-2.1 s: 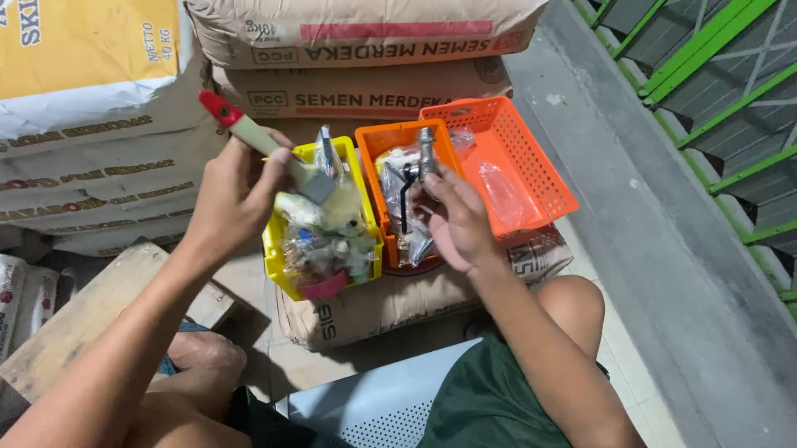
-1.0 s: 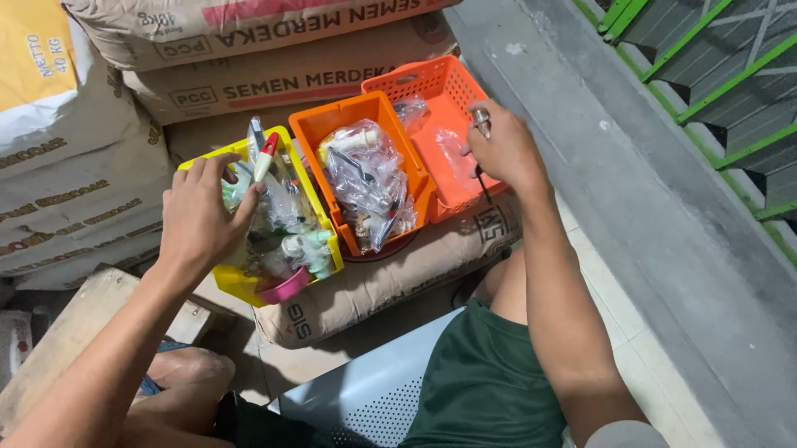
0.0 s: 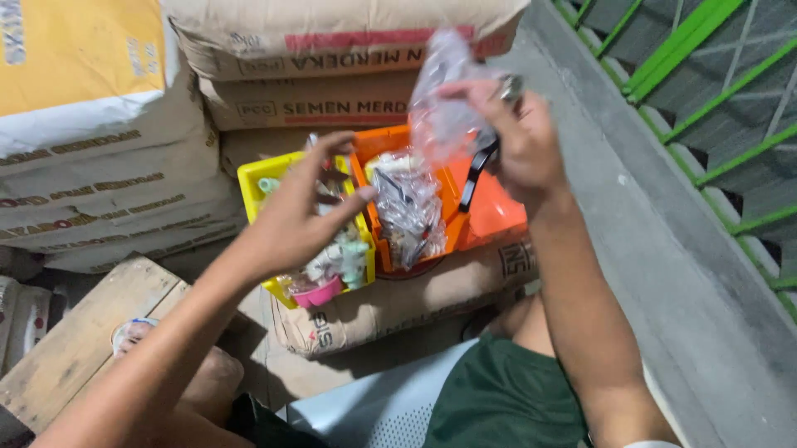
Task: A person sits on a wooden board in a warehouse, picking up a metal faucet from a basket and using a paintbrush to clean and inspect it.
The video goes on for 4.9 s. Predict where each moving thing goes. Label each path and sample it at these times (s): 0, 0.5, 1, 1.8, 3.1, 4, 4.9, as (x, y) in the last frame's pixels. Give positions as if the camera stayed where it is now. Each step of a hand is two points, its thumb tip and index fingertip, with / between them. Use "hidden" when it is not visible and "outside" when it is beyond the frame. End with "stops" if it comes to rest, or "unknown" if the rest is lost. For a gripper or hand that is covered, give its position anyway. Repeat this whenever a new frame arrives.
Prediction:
metal faucet with black lever: (492, 131) (430, 190) (417, 217) (421, 208) (447, 174) (393, 182) (397, 169)
clear plastic bag: (445, 102) (385, 171) (373, 199) (368, 220) (379, 204) (373, 193) (377, 160)
left hand: (374, 191)/(357, 138) (353, 179)/(359, 198) (360, 202)/(351, 212) (352, 201)/(343, 197) (366, 211)/(353, 205) (371, 198)/(370, 195) (377, 192)/(394, 216)
right hand: (476, 91)/(443, 96) (418, 164)/(414, 167) (381, 242)/(375, 196) (387, 202)/(385, 205) (453, 166)/(455, 157) (386, 198)/(399, 151) (420, 180)/(440, 170)

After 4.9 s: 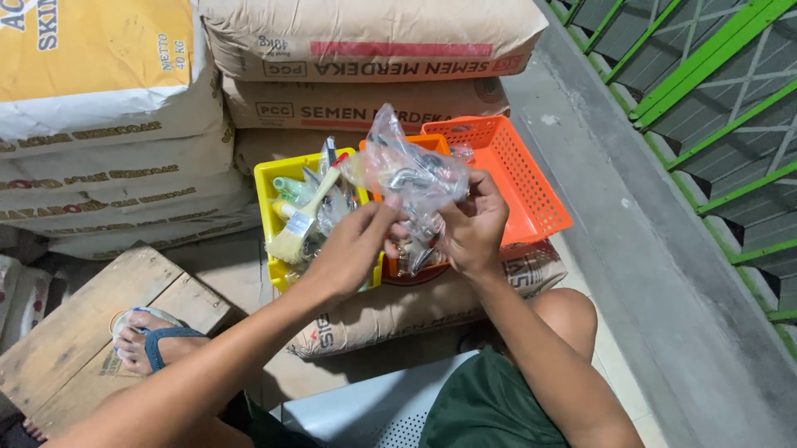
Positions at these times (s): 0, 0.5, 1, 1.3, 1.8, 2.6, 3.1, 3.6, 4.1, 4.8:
metal faucet with black lever: (412, 178) (416, 182) (428, 181) (429, 172) (407, 189) (410, 218) (416, 219) (405, 214) (395, 216) (393, 226)
clear plastic bag: (405, 168) (402, 189) (409, 175) (408, 175) (393, 193) (405, 217) (419, 224) (405, 227) (401, 222) (403, 234)
left hand: (392, 199)/(405, 224) (403, 223)/(397, 246) (344, 167)/(363, 178) (354, 180)/(360, 191) (374, 206)/(384, 190) (383, 207)/(381, 208) (403, 211)/(411, 201) (399, 207)/(407, 186) (394, 242)/(395, 185) (383, 257)/(392, 200)
right hand: (434, 191)/(453, 182) (433, 191)/(442, 179) (442, 197)/(459, 185) (444, 194)/(465, 187) (421, 212)/(433, 204) (423, 225)/(408, 201) (443, 194)/(433, 170) (426, 199)/(419, 167) (425, 223)/(417, 227) (438, 199)/(428, 210)

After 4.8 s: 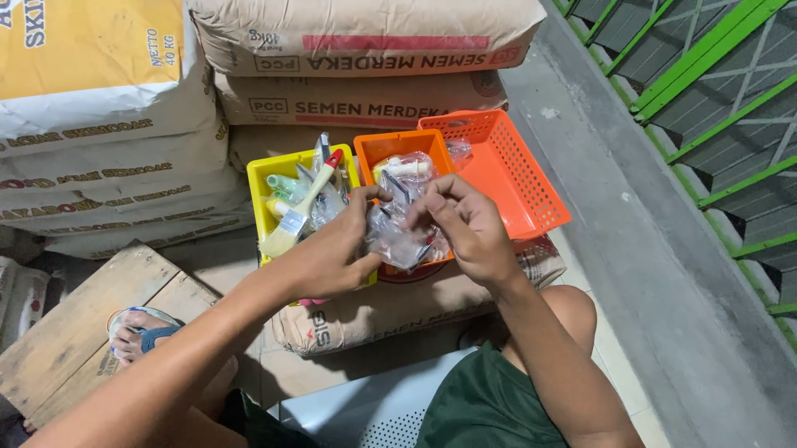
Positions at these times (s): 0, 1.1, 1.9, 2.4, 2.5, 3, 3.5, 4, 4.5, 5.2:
metal faucet with black lever: (386, 225) (363, 215) (382, 227) (374, 230) (367, 235) (365, 216) (374, 224) (382, 234) stops
clear plastic bag: (396, 233) (380, 222) (385, 232) (380, 233) (372, 236) (375, 214) (378, 224) (385, 237) (379, 230) (383, 229)
left hand: (377, 257)/(386, 198) (363, 227)/(363, 201) (376, 252)/(378, 188) (365, 257)/(378, 205) (359, 249)/(372, 205) (367, 218)/(369, 206) (374, 206)/(382, 192) (367, 225)/(368, 232) (353, 202)/(361, 217) (362, 222)/(363, 216)
right hand: (430, 197)/(421, 208) (528, 284)/(506, 302) (404, 224)/(402, 204) (383, 240)/(379, 181) (373, 253)/(374, 191) (406, 216)/(398, 206) (389, 226)/(380, 213) (389, 228)/(375, 227) (374, 259)/(369, 223) (377, 251)/(367, 228)

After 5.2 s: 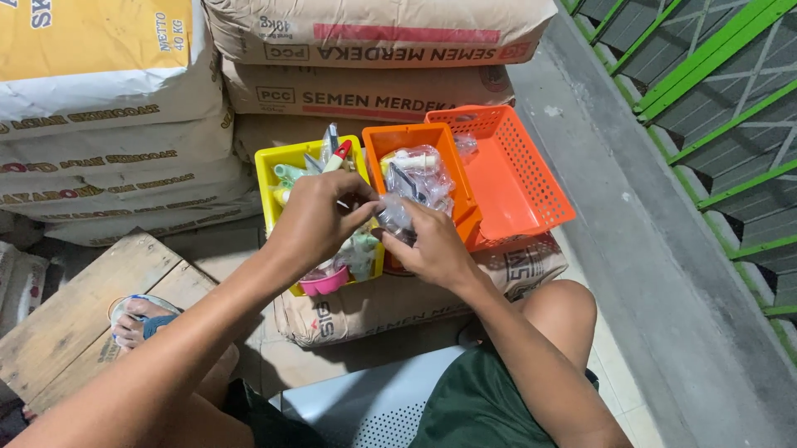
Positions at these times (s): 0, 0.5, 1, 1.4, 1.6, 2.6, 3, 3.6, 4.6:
metal faucet with black lever: (396, 217) (398, 217) (403, 212) (411, 210) (414, 205) (514, 111) (491, 159) (488, 175) (474, 139)
clear plastic bag: (395, 215) (398, 215) (403, 210) (411, 209) (414, 204) (511, 110) (490, 161) (489, 178) (475, 141)
left hand: (375, 208)/(376, 202) (383, 204)/(381, 210) (384, 202)/(385, 199) (397, 201)/(397, 195) (394, 191)/(397, 192) (343, 159)/(346, 126) (347, 164)/(349, 134) (349, 174)/(349, 146) (351, 182)/(353, 156)
right hand: (388, 238)/(379, 214) (391, 235)/(383, 202) (393, 231)/(387, 186) (393, 225)/(390, 183) (398, 218)/(393, 173) (530, 116)/(543, 95) (500, 177)/(497, 162) (495, 192)/(495, 174) (489, 144)/(494, 131)

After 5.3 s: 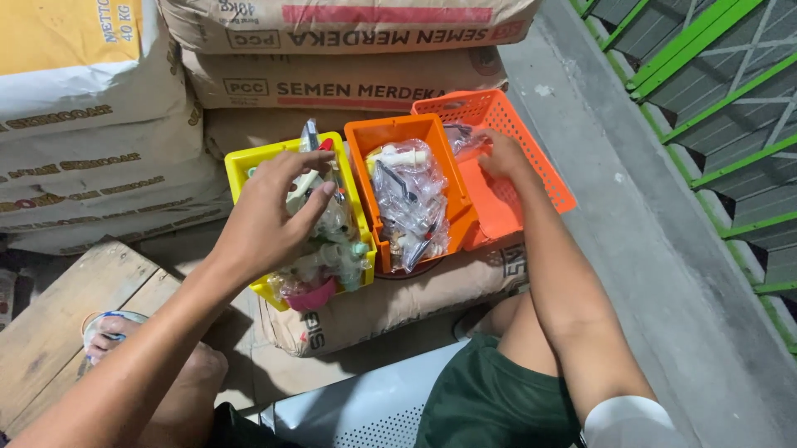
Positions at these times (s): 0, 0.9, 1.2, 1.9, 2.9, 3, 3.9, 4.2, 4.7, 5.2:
metal faucet with black lever: (403, 190) (403, 190) (403, 190) (403, 189) (370, 205) (370, 203) (367, 215) (373, 198) (365, 208) (365, 202)
clear plastic bag: (410, 195) (410, 195) (410, 195) (402, 198) (373, 203) (373, 202) (370, 216) (378, 197) (369, 209) (371, 203)
left hand: (330, 187)/(331, 156) (338, 188)/(339, 159) (345, 202)/(349, 179) (368, 207)/(361, 152) (378, 236)/(367, 200) (370, 233)/(362, 192) (353, 239)/(352, 202) (357, 231)/(352, 197) stops
right hand: (480, 157)/(477, 138) (497, 133)/(500, 111) (395, 219)/(397, 179) (405, 186)/(391, 167) (404, 189)/(396, 178) (403, 189)/(398, 183) (392, 220)/(388, 211) (411, 195)/(406, 197) (395, 206)/(396, 198) (395, 205)/(396, 189)

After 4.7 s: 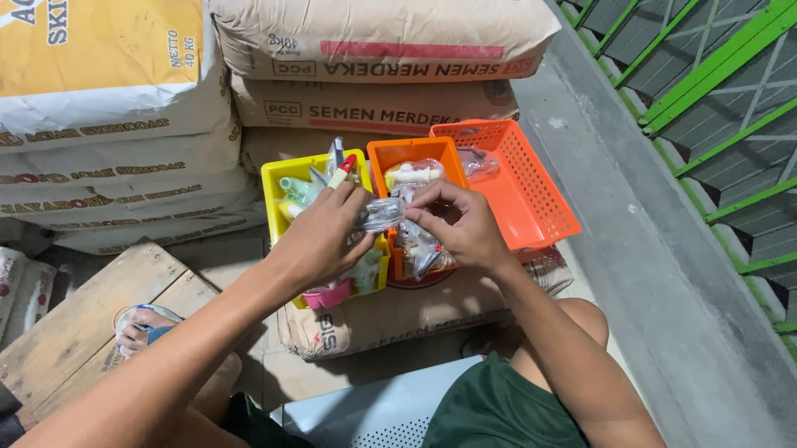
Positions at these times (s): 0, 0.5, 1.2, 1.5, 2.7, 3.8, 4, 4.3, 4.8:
paintbrush with red-tipped handle: (336, 179) (336, 179) (336, 179) (336, 179) (336, 179) (307, 171) (292, 184) (288, 210) hidden
metal faucet with black lever: (381, 214) (381, 209) (384, 214) (396, 218) (445, 167) hidden hidden hidden (432, 187)
clear plastic bag: (385, 214) (386, 209) (390, 211) (407, 212) (425, 202) stops
left hand: (373, 237)/(369, 206) (369, 233)/(367, 201) (374, 237)/(370, 207) (392, 231)/(391, 191) (388, 154)/(378, 130) (331, 168)/(317, 161) (332, 183)/(317, 174) (312, 215)/(316, 205) (339, 189)/(331, 182)
right hand: (408, 211)/(409, 205) (407, 212)/(409, 198) (409, 218)/(404, 197) (411, 208)/(407, 194) (475, 178)/(471, 179) unknown

